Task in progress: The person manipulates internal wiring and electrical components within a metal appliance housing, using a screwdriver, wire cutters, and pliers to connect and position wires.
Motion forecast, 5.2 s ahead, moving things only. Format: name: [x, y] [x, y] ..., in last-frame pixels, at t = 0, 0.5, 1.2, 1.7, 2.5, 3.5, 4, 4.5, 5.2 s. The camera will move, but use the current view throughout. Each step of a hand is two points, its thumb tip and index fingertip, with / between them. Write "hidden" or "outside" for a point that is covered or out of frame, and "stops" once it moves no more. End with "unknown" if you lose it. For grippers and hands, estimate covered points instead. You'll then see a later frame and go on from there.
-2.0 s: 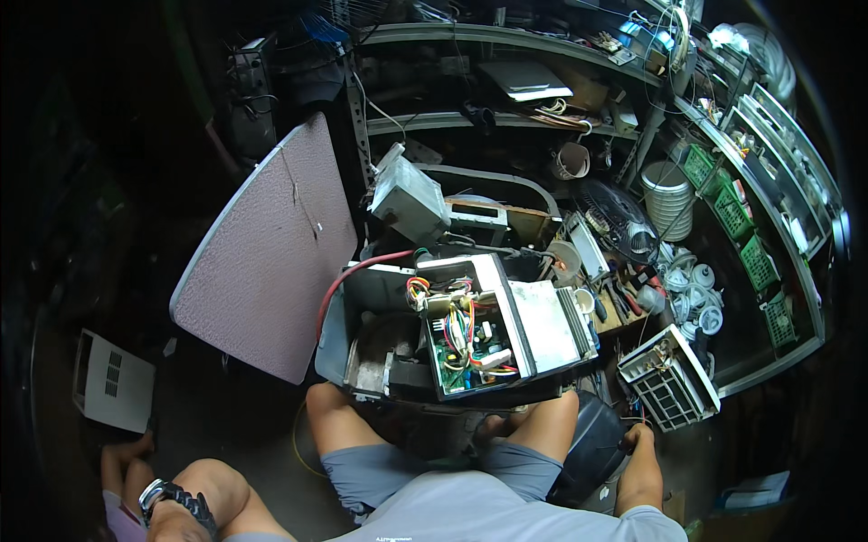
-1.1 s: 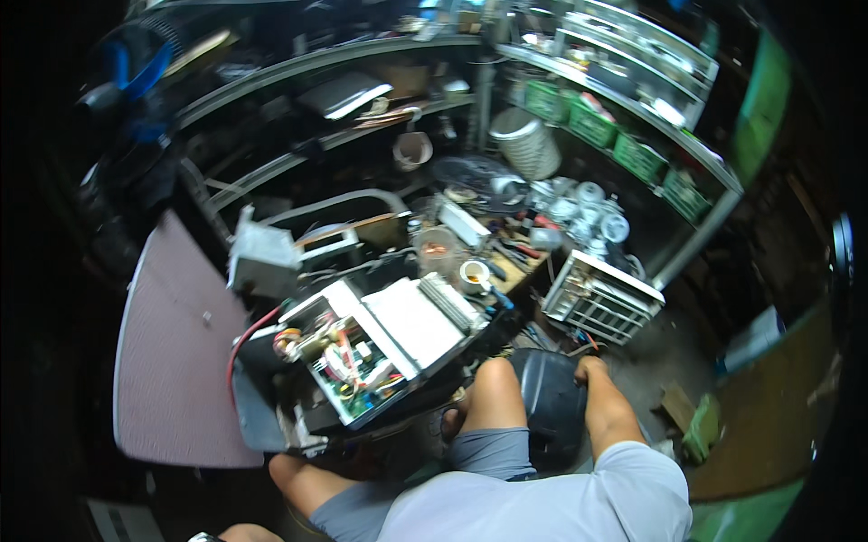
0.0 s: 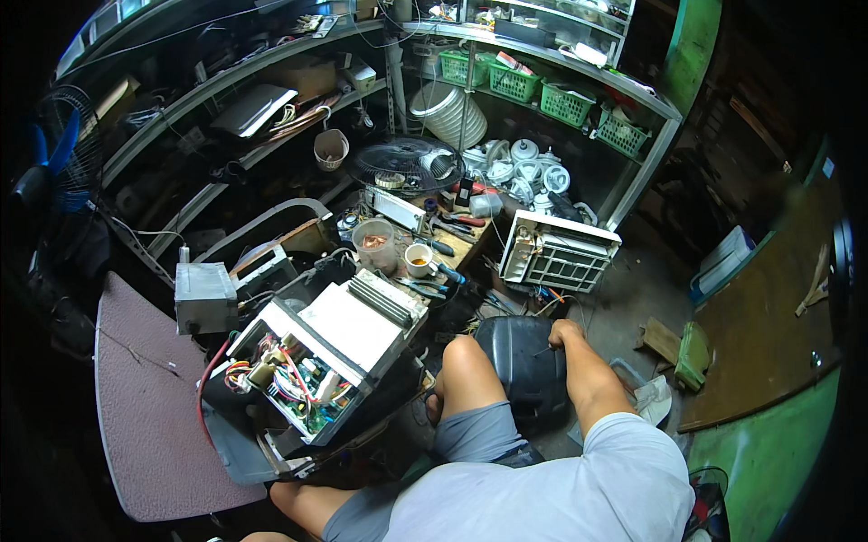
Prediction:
right hand: [552, 345]/[558, 343] [555, 348]/[558, 340] [555, 345]/[559, 339] [569, 339]/[572, 338] [566, 341]/[568, 340] stops

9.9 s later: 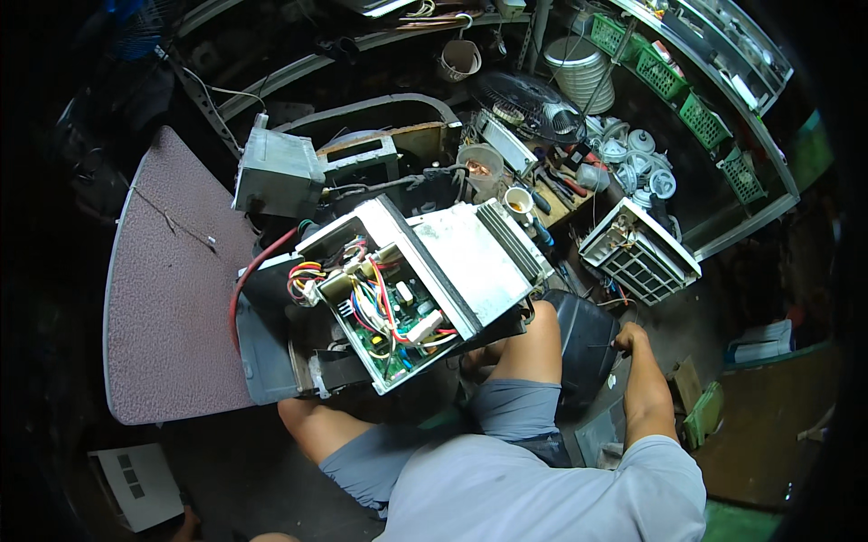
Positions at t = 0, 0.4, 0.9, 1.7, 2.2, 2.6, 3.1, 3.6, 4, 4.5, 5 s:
blue keypad mobile phone: hidden hidden hidden [559, 378] [581, 360] [580, 350] [572, 336] [568, 333] [575, 329] [568, 322] [566, 318]
long blue-handled screwdriver: hidden hidden hidden [588, 366] [604, 361] [601, 356] [597, 345] [593, 342] [593, 345] [587, 336] [586, 331]
right hand: [611, 345]/[617, 344] [609, 345]/[615, 340] [611, 359]/[617, 361] [580, 373]/[575, 362] [588, 366]/[583, 355] [581, 354]/[584, 340] [574, 348]/[581, 332] [573, 346]/[578, 329] [577, 346]/[581, 329] [566, 344]/[574, 325] [567, 340]/[573, 319]

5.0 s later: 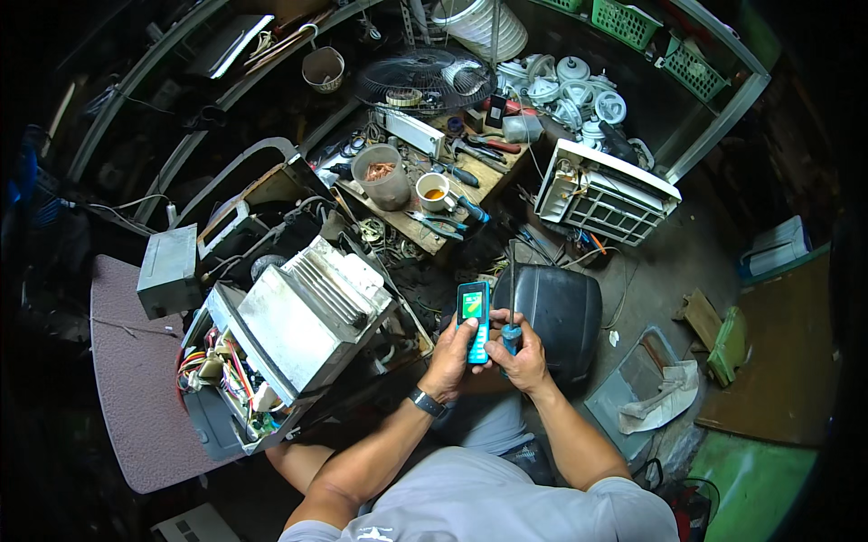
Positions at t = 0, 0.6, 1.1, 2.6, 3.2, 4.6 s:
blue keypad mobile phone: [473, 322] [483, 301] [502, 205] [475, 178] stops
long blue-handled screwdriver: [511, 327] [518, 298] [519, 200] [503, 199] [499, 253] [343, 337]
left hand: [472, 318]/[486, 314] [467, 307]/[471, 296] [443, 383]/[464, 323] [299, 204]/[303, 194] [356, 494]/[369, 472] [301, 426]/[272, 431]
right hand: [486, 344]/[494, 315] [493, 319]/[503, 292] [511, 208]/[516, 199] [497, 207]/[504, 195] [478, 276]/[495, 240] [324, 380]/[339, 327]

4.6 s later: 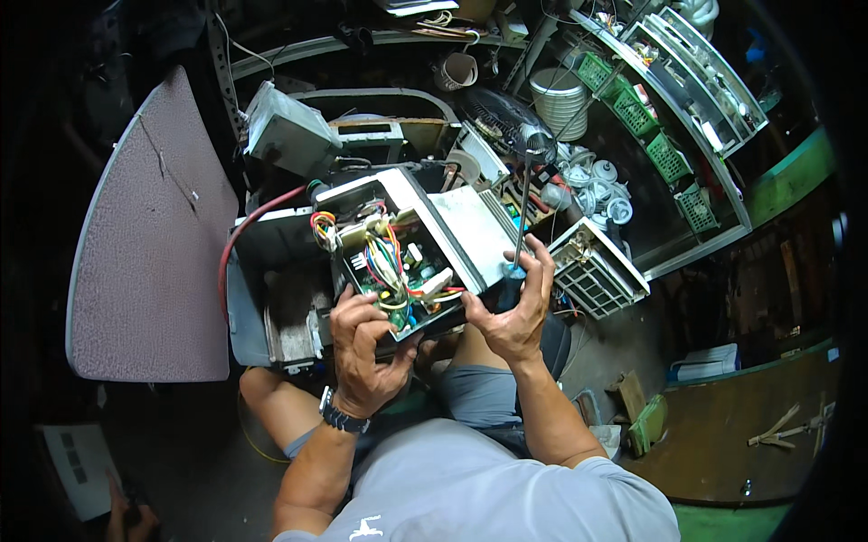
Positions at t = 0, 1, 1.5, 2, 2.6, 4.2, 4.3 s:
long blue-handled screwdriver: [517, 263] [529, 266] [522, 287] [510, 296] [511, 295] [533, 180] [537, 184]
metal control box with circuit board: [420, 249] [433, 245] [430, 259] [425, 258] [423, 260] [432, 237] [434, 235]
multicolored wire bundle with connectors: [324, 229] [324, 229] [324, 229] [330, 254] [329, 265] [345, 221] [346, 218]
left hand: [416, 336]/[394, 330] [447, 338]/[423, 326] [326, 273]/[313, 235] [328, 271]/[318, 257] [318, 287]/[313, 267] [330, 188]/[349, 200] [330, 187]/[349, 200]
right hand: [464, 297]/[513, 255] [493, 289]/[518, 255] [480, 306]/[509, 273] [469, 314]/[501, 278] [468, 313]/[501, 276] [522, 233]/[512, 182] [522, 237]/[514, 183]

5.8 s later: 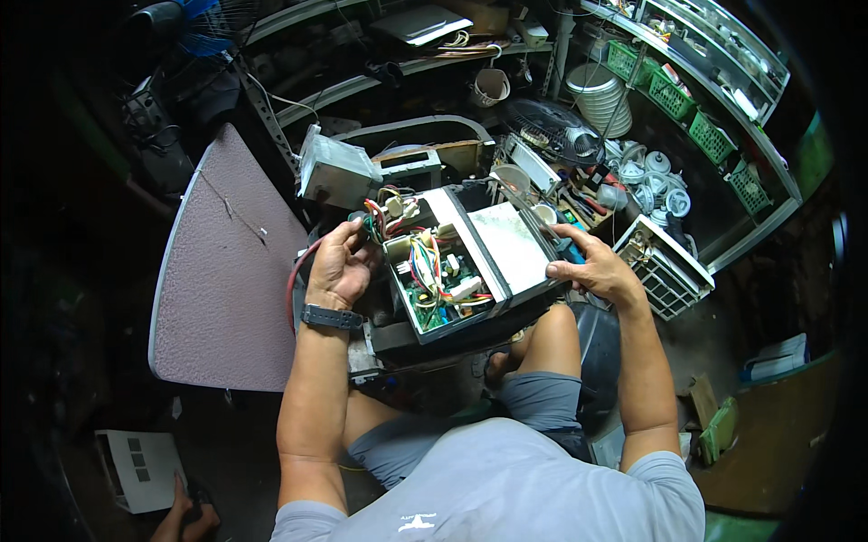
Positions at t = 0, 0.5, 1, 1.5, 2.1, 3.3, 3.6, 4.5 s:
long blue-handled screwdriver: [567, 247] [567, 251] [566, 253] [512, 247] [475, 237] [466, 241] [431, 239] hidden
metal control box with circuit board: [468, 263] [465, 258] [467, 261] [453, 263] [462, 258] [458, 264] [454, 279] [473, 282]
left hand: [355, 216]/[365, 216] [347, 211]/[362, 206] [377, 236]/[377, 231] [389, 232]/[381, 230] [392, 232]/[390, 217] [389, 232]/[389, 215] [389, 233]/[389, 212] [394, 231]/[396, 226]
right hand: [547, 270]/[549, 234] [546, 270]/[544, 233] [545, 273]/[547, 229] [527, 258]/[507, 223] [519, 248]/[496, 235] [506, 251]/[489, 241] [469, 255]/[468, 249] [377, 278]/[360, 238]

